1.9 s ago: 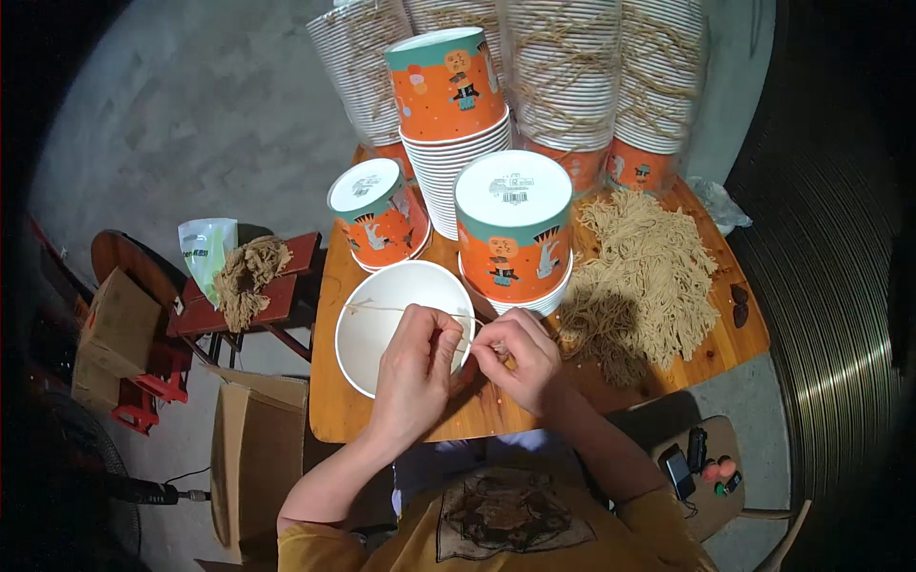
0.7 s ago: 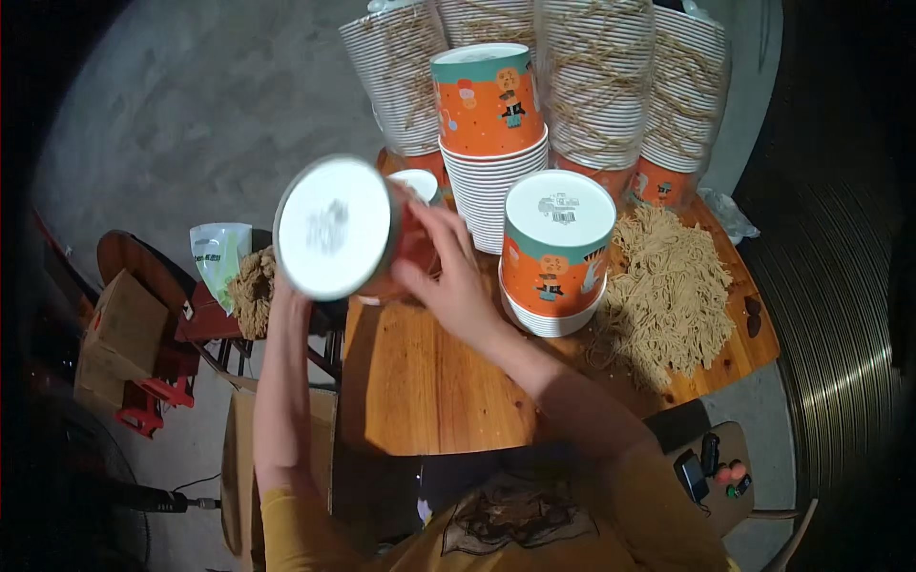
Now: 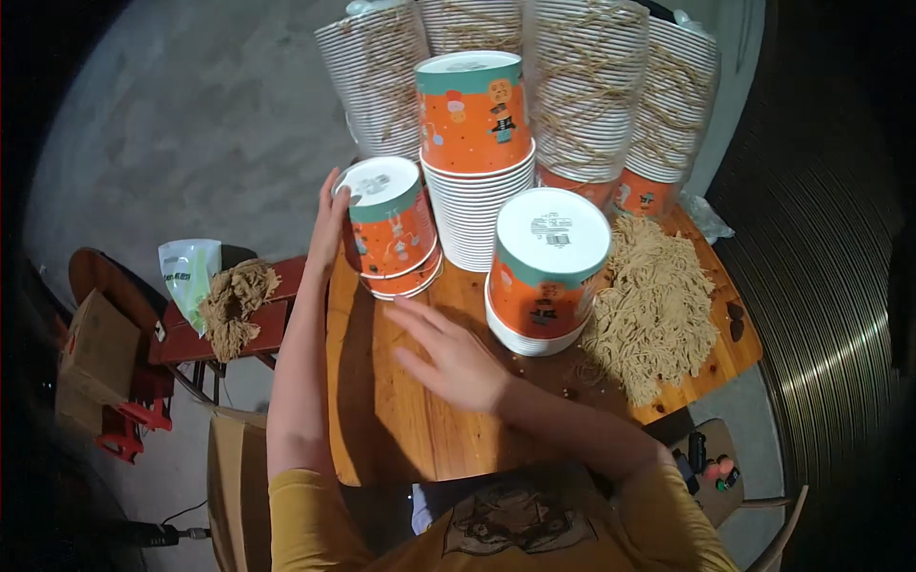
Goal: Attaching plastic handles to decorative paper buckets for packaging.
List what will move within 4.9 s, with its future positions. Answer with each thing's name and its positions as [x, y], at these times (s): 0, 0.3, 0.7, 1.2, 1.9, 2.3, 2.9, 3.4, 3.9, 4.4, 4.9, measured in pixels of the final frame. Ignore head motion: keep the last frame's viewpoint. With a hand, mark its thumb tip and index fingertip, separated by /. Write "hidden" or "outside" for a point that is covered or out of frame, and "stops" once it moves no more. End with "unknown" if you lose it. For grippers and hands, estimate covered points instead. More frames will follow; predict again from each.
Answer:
orange and teal paper bucket: [548, 262] [548, 262] [540, 263] [550, 255] [608, 180] [384, 348] [412, 339] [423, 339] stops
tan twine handle strand: hidden hidden hidden hidden hidden hidden hidden hidden [482, 411] [488, 410] [494, 443]
left hand: [339, 190]/[331, 174] [311, 226]/[297, 216] [480, 296]/[476, 281] [488, 290]/[479, 267] [464, 294]/[455, 266] [357, 452]/[333, 403] [441, 389]/[435, 373] [505, 401]/[517, 375] [537, 430]/[517, 380] [434, 458]/[447, 462] [478, 461]/[474, 451]
right hand: [403, 350]/[399, 304] [526, 303]/[536, 210] [541, 265]/[537, 232] [545, 257]/[542, 231] [664, 227]/[678, 180] [589, 362]/[589, 331] [603, 317]/[599, 312] [601, 328]/[602, 325] [533, 427]/[531, 411] [542, 378]/[538, 366] [517, 434]/[499, 402]

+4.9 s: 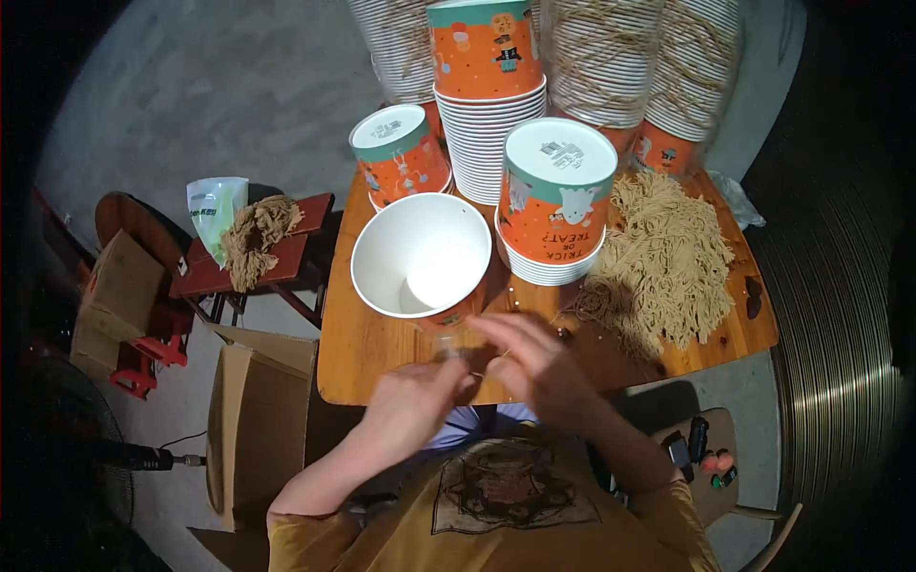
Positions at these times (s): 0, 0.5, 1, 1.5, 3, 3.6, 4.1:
orange and teal paper bucket: [424, 260] [424, 260] [426, 259] [413, 282] [401, 281] [403, 282] [413, 285]
tan twine handle strand: [475, 366] [485, 366] [494, 331] [494, 322] [468, 304] [462, 306] [479, 302]
left hand: [458, 385]/[455, 374] [467, 383]/[464, 375] [458, 323]/[444, 300] [430, 357]/[434, 312] [439, 314]/[448, 285] [453, 317]/[457, 290] [468, 299]/[462, 299]
right hand: [500, 359]/[486, 321] [489, 360]/[486, 364] [497, 337]/[497, 344] [502, 315]/[499, 333] [473, 308]/[479, 305] [469, 306]/[481, 300] [483, 306]/[488, 302]

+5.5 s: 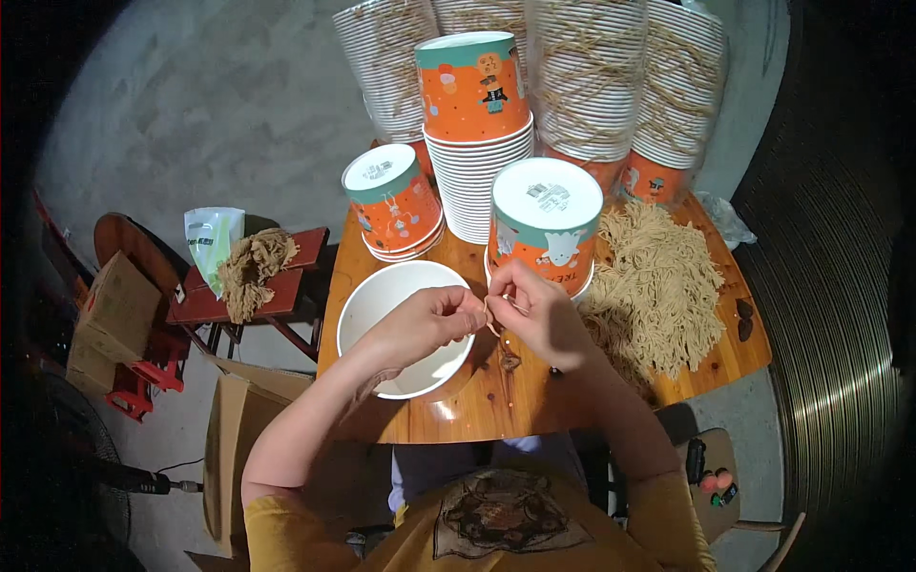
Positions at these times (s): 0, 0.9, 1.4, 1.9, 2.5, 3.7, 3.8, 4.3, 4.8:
tan twine handle strand: [488, 313] [475, 333] [486, 320] [482, 315] [480, 313] [473, 310] [477, 310] [480, 309] [484, 314]
left hand: [485, 317]/[485, 326] [474, 325]/[481, 315] [477, 339]/[481, 313] [481, 323]/[478, 300] [458, 323]/[461, 299] [475, 316]/[469, 306] [474, 317]/[468, 304] [477, 313]/[468, 301] [476, 310]/[467, 304]
right hand: [495, 302]/[498, 295] [474, 345]/[476, 337] [499, 323]/[501, 317] [487, 322]/[496, 319] [493, 318]/[499, 316] [483, 321]/[486, 316] [483, 319]/[485, 314] [495, 317]/[496, 303] [490, 308]/[485, 312]

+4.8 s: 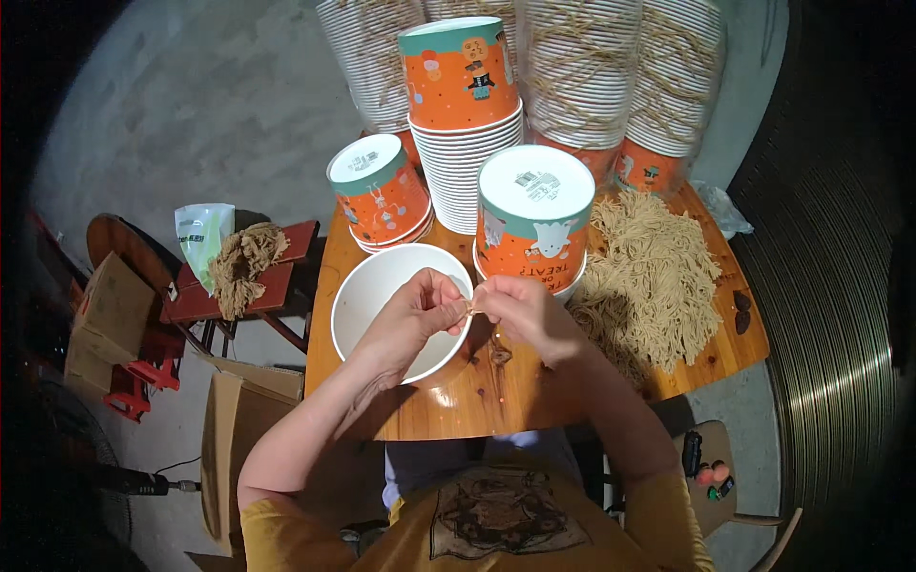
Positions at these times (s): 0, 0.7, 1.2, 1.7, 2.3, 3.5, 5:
tan twine handle strand: [472, 307] [469, 307] [468, 307] [471, 317] [466, 318] [478, 316] [487, 327]
left hand: [464, 303]/[455, 297] [465, 306]/[457, 297] [463, 315]/[458, 303] [455, 324]/[456, 320] [452, 317]/[454, 317] [455, 317]/[455, 319] [464, 324]/[460, 313]
right hand: [479, 302]/[474, 305] [474, 312]/[479, 301] [478, 308]/[478, 306] [481, 315]/[477, 314] [486, 313]/[479, 315] [502, 306]/[492, 304] [481, 331]/[489, 325]

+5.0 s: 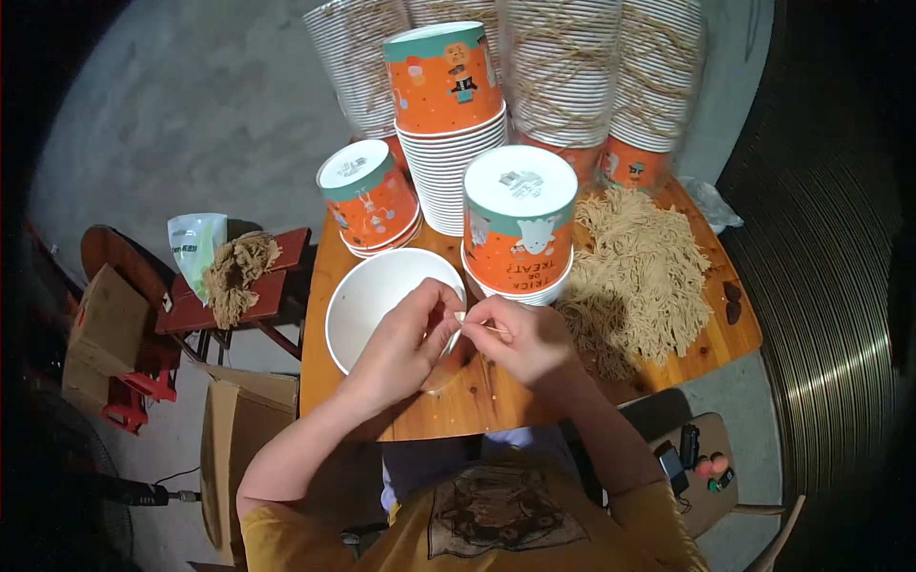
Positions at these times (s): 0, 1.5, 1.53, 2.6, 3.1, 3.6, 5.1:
orange and teal paper bucket: [396, 317] [398, 298] [398, 300] [390, 323] stops
tan twine handle strand: [477, 325] hidden hidden [422, 296] [434, 331] [438, 314] [422, 322]
left hand: [454, 322]/[449, 311] [412, 372]/[423, 349] [411, 371]/[422, 344] [324, 289]/[336, 279] [464, 362]/[474, 365] [430, 337]/[413, 331] [462, 330]/[458, 374]
right hand: [471, 328]/[479, 323] [411, 377]/[400, 364] [413, 379]/[401, 369] [518, 301]/[520, 292] [491, 321]/[491, 313] [502, 306]/[499, 281] [473, 350]/[476, 345]

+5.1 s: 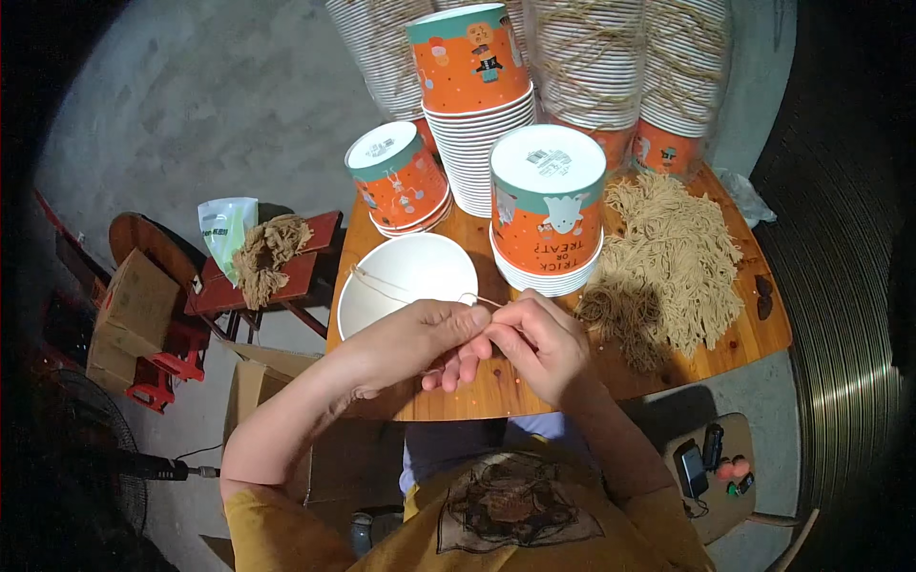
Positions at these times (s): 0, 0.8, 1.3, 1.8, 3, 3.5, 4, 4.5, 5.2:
tan twine handle strand: [444, 299] [448, 297] [449, 294] [451, 292] [422, 282] [415, 280] [432, 263] [443, 295] [456, 295]
left hand: [483, 308]/[478, 353] [440, 354]/[441, 335] [446, 360]/[457, 330] [456, 326]/[452, 331] [462, 306]/[461, 306] [474, 294]/[482, 298] [478, 289]/[479, 300] [476, 296]/[483, 295] [472, 313]/[470, 280]
right hand: [494, 329]/[498, 323] [480, 346]/[492, 340] [470, 343]/[482, 339] [465, 339]/[477, 332] [482, 303]/[479, 296] [458, 277]/[454, 272] [500, 290]/[503, 279] [469, 324]/[480, 319] [500, 292]/[500, 288]

